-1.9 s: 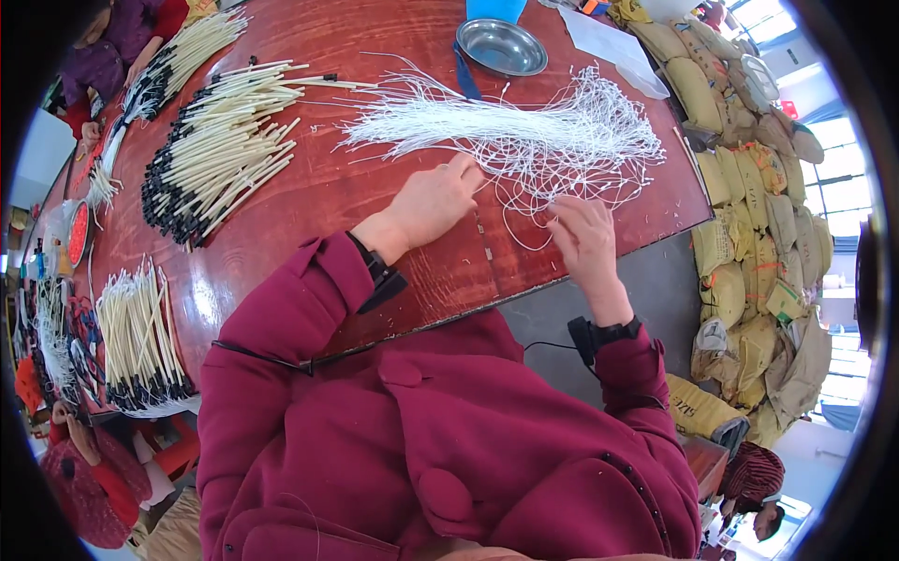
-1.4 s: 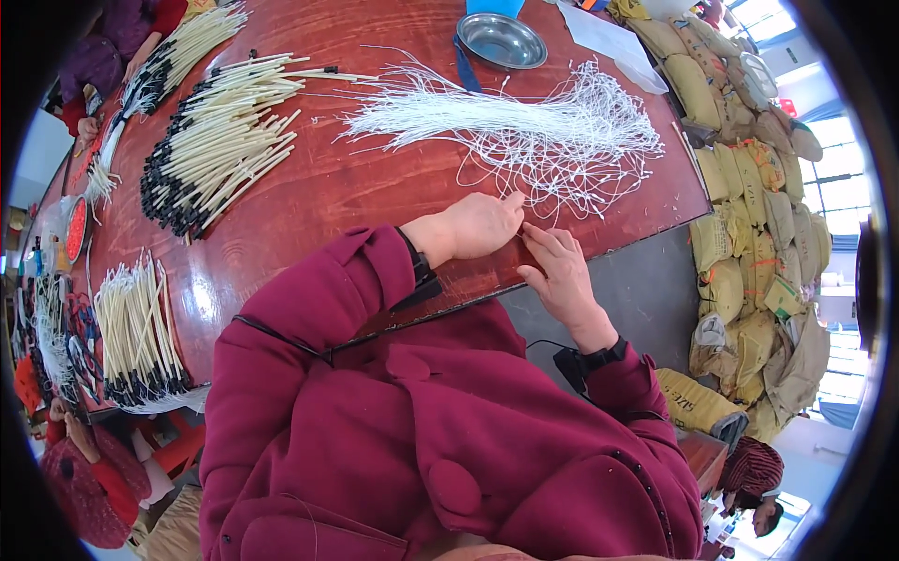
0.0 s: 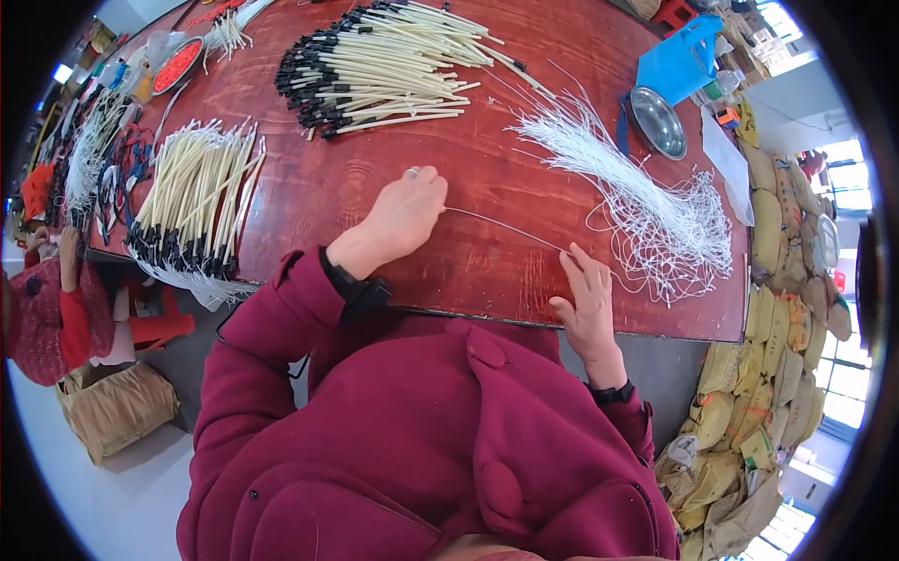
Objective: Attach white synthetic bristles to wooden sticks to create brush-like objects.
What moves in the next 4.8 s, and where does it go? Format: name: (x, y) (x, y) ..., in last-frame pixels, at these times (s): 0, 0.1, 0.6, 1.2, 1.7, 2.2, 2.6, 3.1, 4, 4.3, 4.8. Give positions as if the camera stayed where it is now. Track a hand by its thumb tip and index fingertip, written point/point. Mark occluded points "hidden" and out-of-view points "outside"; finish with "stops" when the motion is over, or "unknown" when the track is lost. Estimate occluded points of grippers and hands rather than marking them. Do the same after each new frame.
cream stick with black tip: hidden hidden hidden hidden (390, 146) (288, 234) (296, 229) (305, 224) (453, 228) (456, 235) (476, 245)
thin white synthetic strand: (527, 234) (526, 232) (505, 235) (503, 240) (505, 237) (500, 236) (495, 235) (495, 234) (513, 250) (511, 249) (401, 237)
left hand: (434, 205)/(432, 200) (413, 205)/(413, 200) (372, 206)/(370, 197) (412, 154)/(409, 143) (435, 149)/(438, 143) (323, 231)/(325, 224) unknown
right hand: (548, 297)/(566, 252) (549, 293)/(569, 244) (530, 293)/(552, 235) (537, 294)/(553, 238) (541, 287)/(553, 237) unknown

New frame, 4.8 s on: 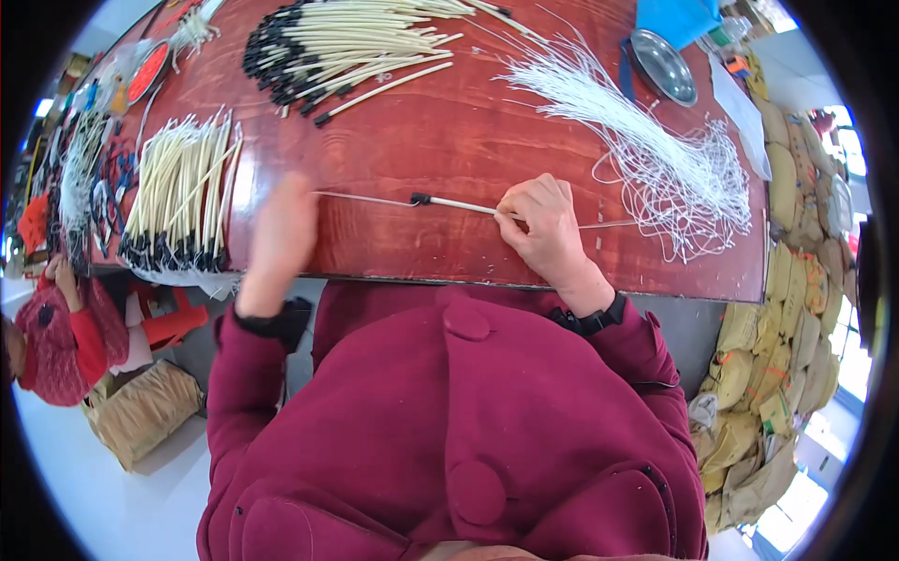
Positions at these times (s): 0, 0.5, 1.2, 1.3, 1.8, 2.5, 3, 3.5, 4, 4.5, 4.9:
cream stick with black tip: (473, 208) (514, 278) stops
cream stick with black tip: (382, 88) (382, 88) (382, 88) (382, 88) (382, 88) (382, 88) (382, 88) (381, 106) (307, 203) (316, 198) (356, 182)
thin white synthetic strand: (400, 203) (351, 274) stops
thin white synthetic strand: hidden hidden (566, 171) (555, 183) (538, 210) (521, 194) (518, 202) stops
left hand: (307, 192)/(302, 195) (363, 218)/(365, 197) (467, 184)/(472, 160) (476, 164)/(486, 134) (491, 155)/(503, 137) (418, 151)/(416, 140) (416, 120)/(405, 106) (417, 104)/(421, 94) (341, 194)/(342, 190) (354, 189)/(354, 184) (393, 178)/(394, 174)
right hand: (505, 215)/(508, 215) (564, 232)/(573, 199) (545, 207)/(573, 167) (535, 228)/(559, 185) (542, 249)/(546, 210) (553, 243)/(556, 206) (570, 242)/(570, 210) (570, 238)/(568, 211) (570, 239)/(568, 212) (568, 239)/(566, 212) (562, 247)/(560, 211)

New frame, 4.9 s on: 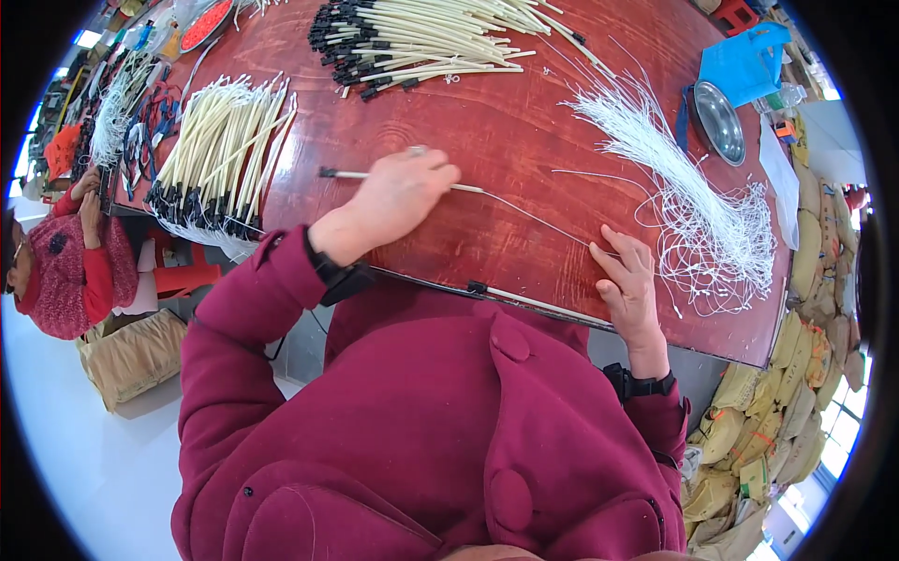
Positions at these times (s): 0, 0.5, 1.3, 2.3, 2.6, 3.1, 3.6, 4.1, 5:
cream stick with black tip: (403, 178) (507, 203) (523, 254) (535, 289) stops
cream stick with black tip: hidden hidden hidden hidden hidden hidden (446, 74) (476, 89) (475, 122)
thin white synthetic strand: (555, 229) (582, 237) (380, 203) (380, 239) stops
thin white synthetic strand: (632, 180) (632, 180) (632, 180) (640, 186) (598, 207) (570, 204) stops
left hand: (441, 181)/(442, 178) (489, 182)/(491, 167) (237, 142)/(233, 140) (548, 171)/(545, 156) (468, 178)/(465, 172) (446, 176)/(443, 170) (474, 77)/(475, 68) (495, 103)/(501, 95) (467, 84)/(462, 76)
right hand: (591, 281)/(595, 245) (578, 269)/(608, 215) (582, 260)/(583, 256) (589, 270)/(598, 256) (597, 261)/(612, 227) (574, 269)/(608, 212) stops

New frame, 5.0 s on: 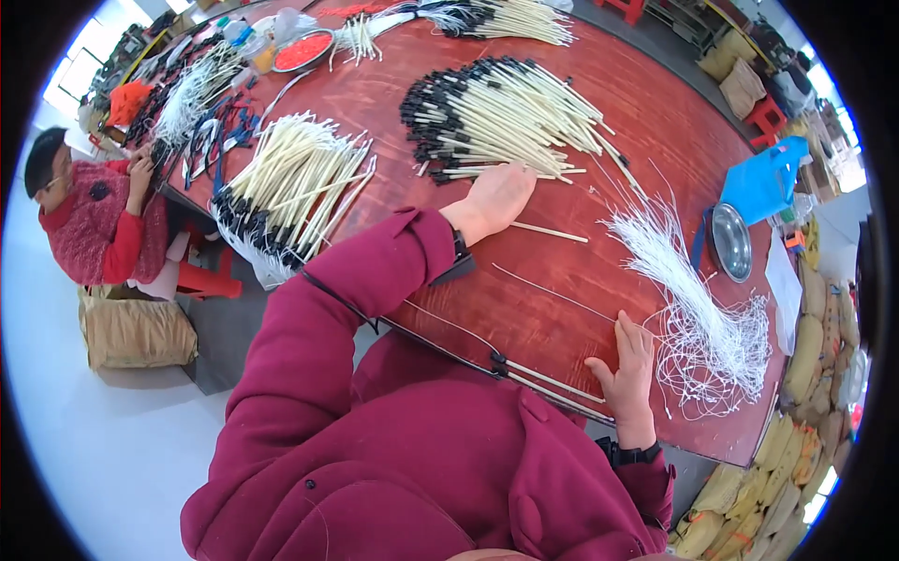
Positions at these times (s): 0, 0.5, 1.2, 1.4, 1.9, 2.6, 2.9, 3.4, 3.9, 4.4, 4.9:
cream stick with black tip: (524, 226) (524, 226) (518, 227) (484, 219) (406, 239) (420, 242) (451, 247) (538, 285) (545, 295) (544, 306) (557, 336)
thin white synthetic strand: (583, 307) (584, 305) (586, 308) (586, 306) (582, 305) (583, 307) (581, 305) (597, 318) (572, 317) (553, 332) (436, 270)
left hand: (520, 186)/(518, 178) (363, 296)/(364, 288) (547, 233)/(545, 228) (513, 223)/(511, 220) (431, 244)/(434, 240) (445, 249)/(448, 245) (477, 261)/(480, 256) (532, 291)/(532, 276) (496, 277)/(499, 265) (506, 295)/(509, 278) (287, 194)/(285, 192)
right hand: (584, 361)/(618, 319) (587, 362)/(619, 320) (582, 366)/(616, 322) (583, 364)/(618, 320) (583, 363)/(617, 318) (582, 367)/(618, 321) (578, 371)/(615, 316) (579, 361)/(615, 312) (569, 324)/(574, 300) (566, 330)/(569, 317) (583, 361)/(586, 344)

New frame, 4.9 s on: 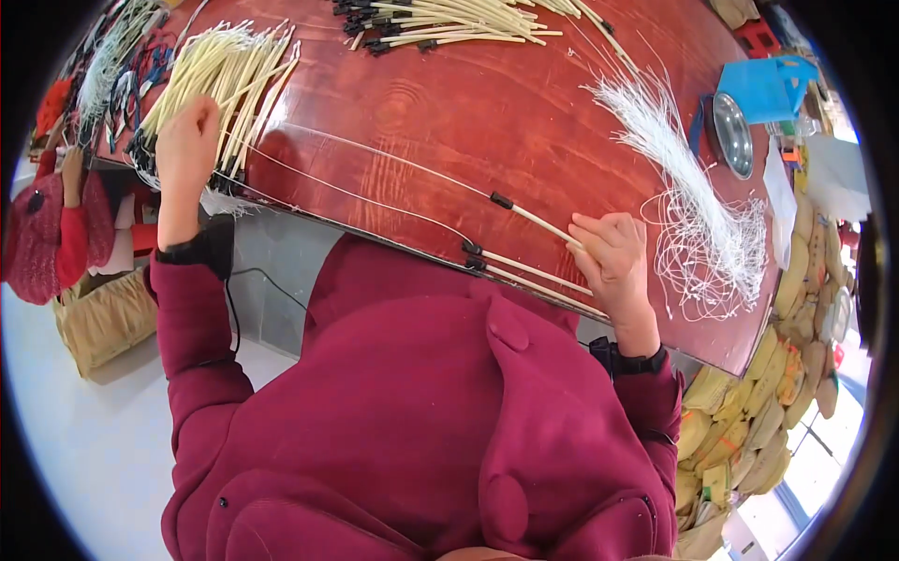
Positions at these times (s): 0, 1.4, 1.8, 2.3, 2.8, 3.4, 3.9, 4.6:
cream stick with black tip: (544, 224) (534, 267) stops
cream stick with black tip: hidden hidden hidden hidden hidden (466, 40) (460, 64) (353, 141)
thin white synthetic strand: (393, 157) (417, 141) stops
thin white synthetic strand: hidden (653, 196) (625, 198) (601, 198) (585, 195) (569, 193) stops
left hand: (212, 109)/(211, 108) (615, 184)/(617, 178) (561, 181)/(564, 173) (516, 152)/(515, 147) (457, 137)/(453, 123) (500, 53)/(504, 44) (504, 83)/(513, 79) (406, 145)/(419, 133)
right hand: (574, 254)/(578, 234) (619, 257)/(641, 227) (605, 238)/(625, 201) (588, 242)/(610, 198) (588, 246)/(610, 204) stops

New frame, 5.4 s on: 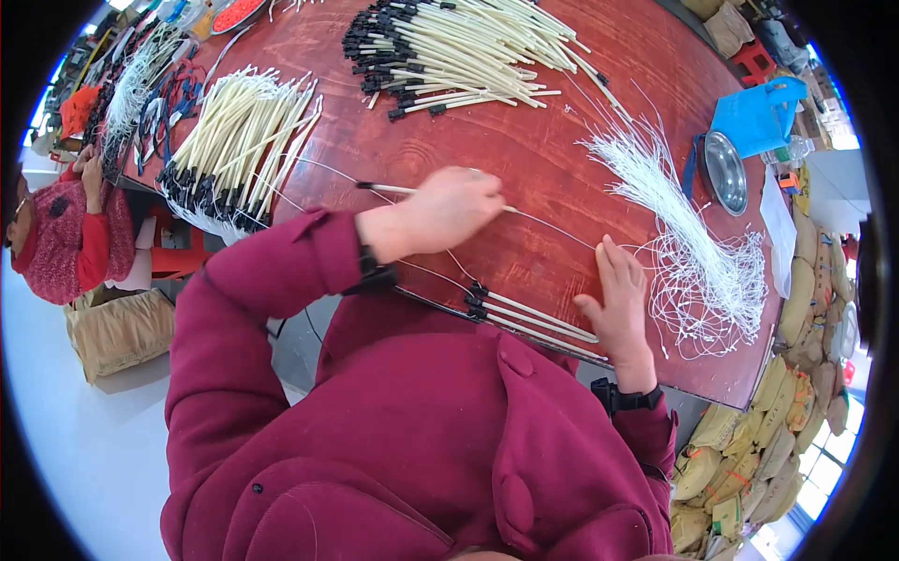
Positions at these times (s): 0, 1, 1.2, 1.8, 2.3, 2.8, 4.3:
cream stick with black tip: (437, 195) (505, 224) (531, 259) (513, 295) (524, 294) (538, 304) (538, 304)
thin white synthetic strand: (569, 234) (439, 191) (393, 194) (328, 211) stops
left hand: (482, 214)/(490, 207) (407, 164)/(406, 160) (245, 131)/(241, 128) (439, 256)/(446, 241) (471, 276)/(477, 269) (570, 229)/(576, 214) (470, 222)/(473, 218)
right hand: (575, 295)/(602, 246) (562, 245)/(566, 238) (583, 278)/(588, 272) (566, 319)/(581, 289) (566, 313)/(570, 297) (587, 297)/(601, 270) (586, 291)/(613, 249)

